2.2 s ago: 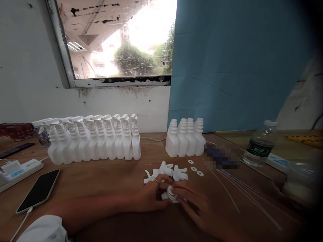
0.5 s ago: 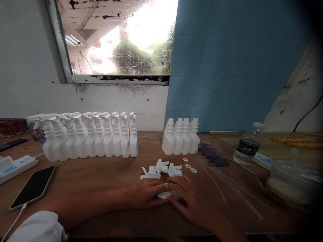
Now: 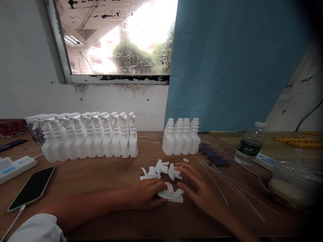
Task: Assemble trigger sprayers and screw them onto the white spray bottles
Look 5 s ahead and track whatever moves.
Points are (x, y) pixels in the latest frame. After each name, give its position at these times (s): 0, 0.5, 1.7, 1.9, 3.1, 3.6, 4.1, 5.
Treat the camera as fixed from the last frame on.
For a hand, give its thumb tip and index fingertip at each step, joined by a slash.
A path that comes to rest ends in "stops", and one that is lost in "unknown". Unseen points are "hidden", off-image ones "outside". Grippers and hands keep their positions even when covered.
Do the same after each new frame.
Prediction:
white trigger sprayer head: (171, 194) (170, 193) (170, 193) (170, 194) (185, 176) (220, 159) (280, 156) (219, 142)
thin translucent dip tube: (217, 184) (204, 172) (178, 166) (187, 154) (176, 132) (193, 123) (212, 136) hidden
left hand: (165, 202)/(165, 192) (164, 202)/(170, 184) (164, 202)/(171, 183) (164, 202)/(171, 185) (184, 186)/(180, 170) (180, 132)/(175, 126) (169, 132)/(167, 123) (182, 148)/(191, 140)
right hand: (181, 182)/(175, 172) (220, 185)/(224, 189) (168, 178)/(174, 183) (168, 180)/(172, 186) (188, 178)/(189, 173) (213, 158)/(216, 153) (268, 156)/(262, 149) unknown

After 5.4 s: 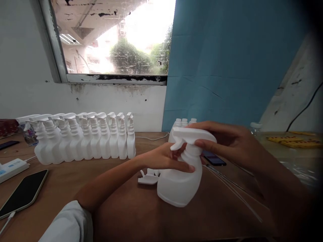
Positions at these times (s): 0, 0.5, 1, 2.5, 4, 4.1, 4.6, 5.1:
white trigger sprayer head: (193, 138) (185, 136) (185, 136) (182, 138) (178, 139) (177, 140) (161, 115) (143, 113)
white plastic spray bottle: (180, 179) (180, 175) (179, 177) (175, 179) (174, 181) (173, 181) (162, 168) (141, 141)
left hand: (197, 171)/(206, 160) (183, 143)/(183, 129) (185, 132)/(183, 135) (183, 139)/(176, 137) (165, 121)/(163, 128) (166, 129)/(167, 129) (164, 118)/(162, 113) (146, 116)/(143, 114)
right hand: (195, 142)/(186, 130) (186, 140)/(180, 132) (186, 146)/(179, 144) (179, 148)/(176, 144) (170, 157)/(167, 152) (170, 157)/(165, 151) (197, 143)/(188, 133) (191, 157)/(185, 157)

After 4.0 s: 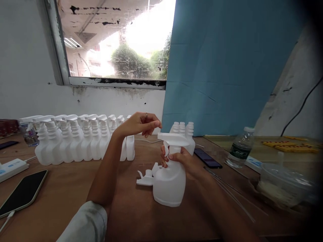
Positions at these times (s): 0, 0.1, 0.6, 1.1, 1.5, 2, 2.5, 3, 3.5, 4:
white trigger sprayer head: (175, 141) (174, 141) (159, 119) (142, 115) (141, 117) (142, 119) stops
white trigger sprayer head: (145, 179) (145, 179) (145, 179) (145, 179) (145, 179) (145, 179) (151, 185) (159, 189) stops
white plastic spray bottle: (170, 180) (169, 180) (159, 167) (140, 143) stops
small white ring gasket: hidden hidden (189, 174) (189, 174) (189, 174) (190, 173) (187, 167) (159, 183) hidden hidden
left hand: (162, 124)/(161, 130) (163, 131)/(164, 131) (162, 121)/(160, 116) (145, 119)/(142, 117) (149, 124)/(142, 121) (157, 121)/(153, 117) (155, 188)/(154, 179) (162, 203)/(159, 180) (159, 198)/(159, 188) (158, 197)/(160, 189)
right hand: (167, 158)/(164, 153) (167, 157)/(162, 152) (192, 145)/(185, 136) (187, 159)/(182, 158) (189, 165)/(186, 169) (189, 173)/(187, 174) (185, 167)/(185, 171) (168, 191)/(155, 186) (164, 193)/(159, 190) (166, 189)/(160, 192)

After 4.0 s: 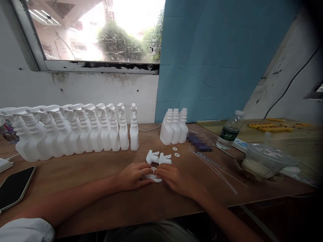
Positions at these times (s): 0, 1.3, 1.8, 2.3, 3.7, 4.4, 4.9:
thin translucent dip tube: (216, 171) (216, 171) (216, 171) (211, 166) (166, 152) (163, 149) (158, 145)
right hand: (160, 174)/(154, 178) (217, 165)/(217, 166) (221, 161)/(221, 166) (219, 165)/(218, 167) (160, 161)/(159, 163) (158, 164)/(157, 167) (155, 167)/(159, 173)

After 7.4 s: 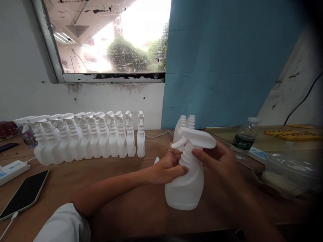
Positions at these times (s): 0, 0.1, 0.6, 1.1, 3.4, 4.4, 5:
white trigger sprayer head: (196, 139) (194, 136) (196, 140) (194, 141) (190, 140) (154, 116) (149, 116)
white plastic spray bottle: (185, 182) (185, 181) (182, 182) (184, 183) (180, 179) (150, 142) (147, 141)
left hand: (188, 171)/(193, 145) (190, 168)/(188, 142) (201, 136)/(200, 135) (195, 138)/(192, 137) outside/(180, 234) (161, 177)/(167, 165) (162, 175)/(166, 165)
right hand: (192, 147)/(190, 140) (191, 144)/(189, 139) (193, 150)/(185, 151) (190, 152)/(187, 142) (176, 157)/(184, 146) (149, 121)/(149, 120) (145, 121)/(145, 119)

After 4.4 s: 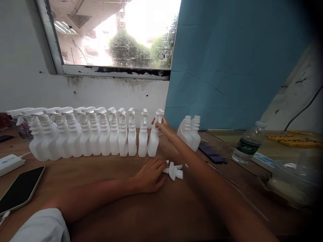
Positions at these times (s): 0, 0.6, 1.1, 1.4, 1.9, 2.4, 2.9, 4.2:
white trigger sprayer head: (166, 168) (164, 168) (161, 169) (170, 183) (172, 185) (172, 185) (171, 184) (174, 186)
thin translucent dip tube: (234, 188) (234, 188) (234, 188) (234, 188) (234, 188) (234, 188) (234, 188) (199, 162)
small white ring gasket: hidden hidden (186, 158) (186, 158) (172, 175) (169, 178) hidden hidden
left hand: (164, 178)/(170, 167) (164, 176)/(169, 166) (162, 173)/(161, 165) (167, 190)/(169, 176) (170, 193)/(169, 176) (169, 191)/(164, 179) (167, 189)/(165, 185) (170, 191)/(171, 178)
right hand: (153, 119)/(152, 118) (148, 119)/(148, 117) (169, 138)/(168, 137) (183, 158)/(181, 155) (175, 176)/(171, 178) (176, 188)/(168, 183) (173, 186)/(167, 183) (192, 167)/(186, 161)

